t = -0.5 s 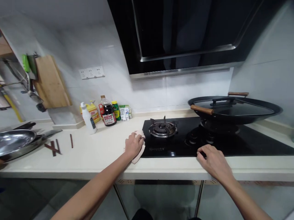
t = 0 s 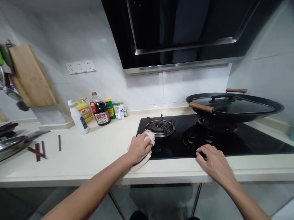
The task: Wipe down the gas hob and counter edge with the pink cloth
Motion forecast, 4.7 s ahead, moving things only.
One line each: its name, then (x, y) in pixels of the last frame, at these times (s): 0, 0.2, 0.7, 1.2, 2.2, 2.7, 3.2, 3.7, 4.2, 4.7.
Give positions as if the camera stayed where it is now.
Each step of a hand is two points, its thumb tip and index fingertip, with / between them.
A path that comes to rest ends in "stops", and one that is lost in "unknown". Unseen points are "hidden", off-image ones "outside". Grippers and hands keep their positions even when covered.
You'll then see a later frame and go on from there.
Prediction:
pink cloth with purple print: (144, 150) (156, 148) (132, 160) (130, 141) (138, 177) (188, 169) (165, 172) (208, 166) (256, 149) (242, 141)
left hand: (151, 146)/(151, 145) (162, 145)/(162, 144) (137, 157)/(137, 154) (137, 134)/(135, 132) (148, 176)/(146, 167) (205, 181)/(194, 159) (146, 159)/(148, 151) (150, 161)/(149, 154) (151, 163)/(148, 153) (147, 161)/(145, 154)
right hand: (198, 154)/(197, 154) (199, 154)/(197, 154) (199, 155)/(197, 154) (199, 154)/(198, 154) (199, 154)/(196, 154) (200, 162)/(194, 154) (159, 182)/(163, 156) (205, 173)/(209, 156) (254, 146)/(256, 134) (237, 135)/(238, 130)

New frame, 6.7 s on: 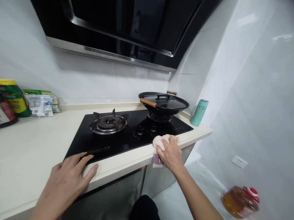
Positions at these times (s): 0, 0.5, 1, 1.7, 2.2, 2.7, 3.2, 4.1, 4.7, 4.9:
pink cloth with purple print: (162, 149) (132, 167) (132, 161) (138, 158) (116, 167) (122, 167) (164, 139) (122, 167) (133, 162) (105, 173)
right hand: (158, 146)/(161, 144) (126, 170)/(128, 161) (138, 150)/(134, 146) (152, 145)/(148, 139) (103, 182)/(107, 167) (120, 181)/(119, 167) (169, 145)/(167, 136) (123, 178)/(121, 166) (128, 177)/(126, 160) (98, 188)/(95, 172)

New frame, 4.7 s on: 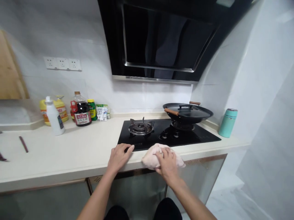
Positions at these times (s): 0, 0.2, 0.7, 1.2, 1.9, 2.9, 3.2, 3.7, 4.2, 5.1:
pink cloth with purple print: (159, 156) (140, 159) (180, 154) (184, 154) (153, 159) (142, 165) (148, 162) (141, 165) (72, 176) (149, 165)
left hand: (133, 146)/(132, 148) (132, 146)/(131, 148) (133, 147)/(131, 148) (136, 147)/(133, 149) (130, 146)/(130, 148) (149, 171)/(147, 152) (159, 171)/(158, 152) (147, 171)/(149, 159) (82, 181)/(79, 165) (153, 172)/(154, 157)
right hand: (156, 168)/(154, 153) (135, 169)/(135, 155) (180, 158)/(178, 152) (180, 161)/(179, 149) (155, 164)/(152, 157) (162, 162)/(157, 153) (170, 155)/(167, 152) (171, 160)/(168, 154) (170, 159)/(167, 153) (171, 161)/(168, 154)

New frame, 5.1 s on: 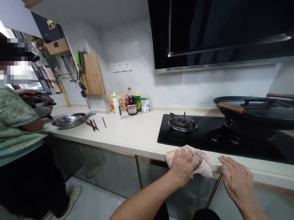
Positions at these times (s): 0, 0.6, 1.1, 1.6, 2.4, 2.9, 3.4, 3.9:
pink cloth with purple print: (191, 161) (128, 149) (135, 151) (174, 156) (157, 152) (196, 158) (197, 159) (195, 157)
left hand: (195, 171)/(197, 155) (129, 157)/(131, 143) (138, 158)/(140, 144) (178, 166)/(178, 149) (160, 158)/(163, 146) (207, 161)/(209, 153) (198, 169)/(203, 152) (167, 139)/(165, 137)
right hand: (224, 168)/(219, 159) (222, 167)/(218, 158) (219, 164)/(216, 157) (220, 164)/(216, 157) (221, 163)/(215, 155) (225, 164)/(220, 155) (202, 171)/(203, 153) (188, 159)/(187, 148)

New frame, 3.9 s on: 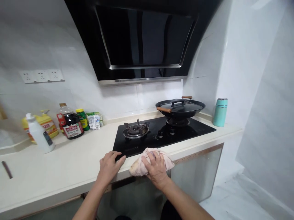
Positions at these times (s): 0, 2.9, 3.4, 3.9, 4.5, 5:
pink cloth with purple print: (150, 162) hidden hidden (170, 174) (137, 188) (148, 184)

